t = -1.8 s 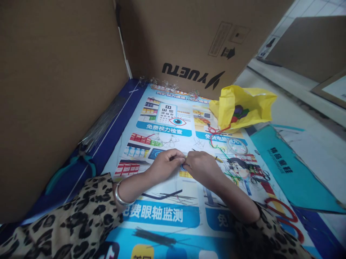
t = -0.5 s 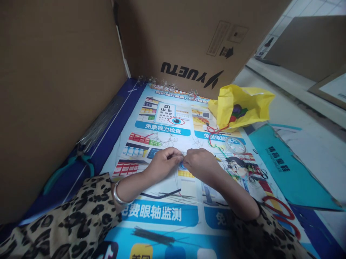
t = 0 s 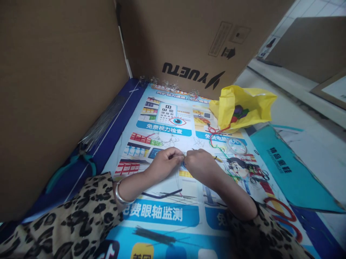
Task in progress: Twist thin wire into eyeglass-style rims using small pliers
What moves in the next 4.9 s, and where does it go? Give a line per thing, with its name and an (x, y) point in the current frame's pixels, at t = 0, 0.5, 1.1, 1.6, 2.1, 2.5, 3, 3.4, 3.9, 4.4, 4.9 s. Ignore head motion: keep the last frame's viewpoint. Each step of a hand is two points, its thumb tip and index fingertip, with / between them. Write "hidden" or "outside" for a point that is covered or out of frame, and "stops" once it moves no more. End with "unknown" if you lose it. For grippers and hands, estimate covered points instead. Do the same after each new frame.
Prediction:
thin silver wire: (183, 155) (184, 155) (184, 155) (189, 159) stops
small round blue mold: (183, 165) (183, 165) (184, 163) (190, 164) stops
left hand: (183, 158)/(183, 160) (183, 158)/(183, 159) (183, 158)/(183, 159) (187, 165)/(189, 166) (187, 165)/(189, 167) (187, 165)/(190, 165) (186, 164)/(190, 165) (187, 164)/(190, 164) (186, 165)/(189, 165) (186, 164)/(188, 166) (186, 163)/(187, 163)
right hand: (190, 162)/(190, 166) (188, 161)/(188, 163) (191, 162)/(190, 164) (193, 157)/(196, 160) (191, 160)/(194, 162) (191, 160)/(194, 162) (189, 160)/(191, 162) (190, 159)/(193, 161) (190, 160)/(192, 162) (191, 161)/(188, 164) (192, 162)/(188, 162)

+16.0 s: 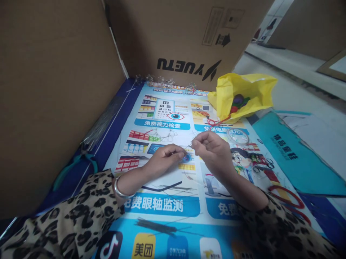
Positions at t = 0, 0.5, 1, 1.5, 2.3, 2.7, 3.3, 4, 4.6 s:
right hand: (194, 143)/(196, 144) (192, 143)/(194, 145) (190, 144)/(192, 146) (189, 146)/(190, 148) (189, 147)/(191, 149) (188, 148)/(190, 149) (189, 165)/(184, 151) (189, 162)/(183, 159) (190, 162)/(183, 159)

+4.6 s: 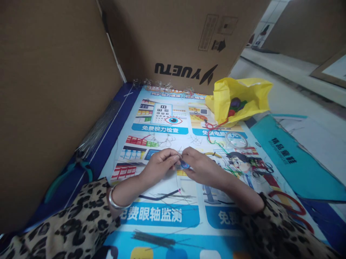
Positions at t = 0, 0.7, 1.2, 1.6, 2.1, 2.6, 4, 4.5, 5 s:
thin silver wire: (180, 154) (180, 154) (180, 154) (180, 155) (182, 154) (183, 157) (180, 154) (173, 149) (180, 152)
small round blue mold: (185, 164) (185, 164) (185, 164) (185, 165) (186, 164) (215, 138) hidden (237, 138) (237, 138)
left hand: (179, 156)/(180, 161) (179, 157)/(180, 160) (180, 157)/(180, 161) (179, 157)/(181, 161) (179, 158)/(180, 162) (179, 158)/(179, 160) (177, 153)/(178, 155) (171, 146)/(170, 149) (175, 152)/(177, 156)
right hand: (188, 168)/(181, 165) (188, 168)/(181, 165) (188, 168)/(181, 165) (188, 168)/(181, 165) (188, 167)/(181, 164) (213, 142)/(208, 133) (239, 133)/(234, 130) (200, 173)/(187, 163) (198, 155)/(196, 150)

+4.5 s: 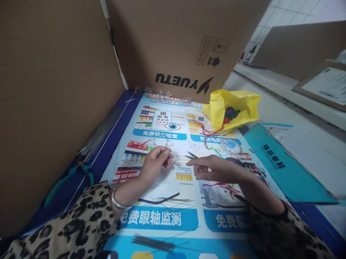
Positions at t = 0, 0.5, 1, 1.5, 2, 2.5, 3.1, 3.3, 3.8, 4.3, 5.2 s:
thin silver wire: (174, 154) (180, 156) (183, 157) (183, 156) (183, 163) stops
yellow-handled small pliers: (197, 159) (197, 159) (197, 159) (197, 159) (197, 159) (197, 159) (197, 159) (197, 159) (205, 162) (208, 162) (226, 149)
left hand: (171, 151)/(170, 154) (175, 156)/(177, 160) (176, 158)/(179, 160) (170, 152)/(172, 155) (179, 165)/(181, 170) (180, 164)/(179, 168) (178, 161)/(178, 165) stops
right hand: (198, 177)/(187, 167) (196, 160)/(195, 154) (194, 153)/(196, 150) (201, 149)/(198, 150) (190, 161)/(188, 166) (186, 164)/(186, 169) (217, 159)/(210, 158) (218, 159)/(216, 163) (202, 169)/(207, 159) (206, 162)/(208, 161) (229, 142)/(219, 140)

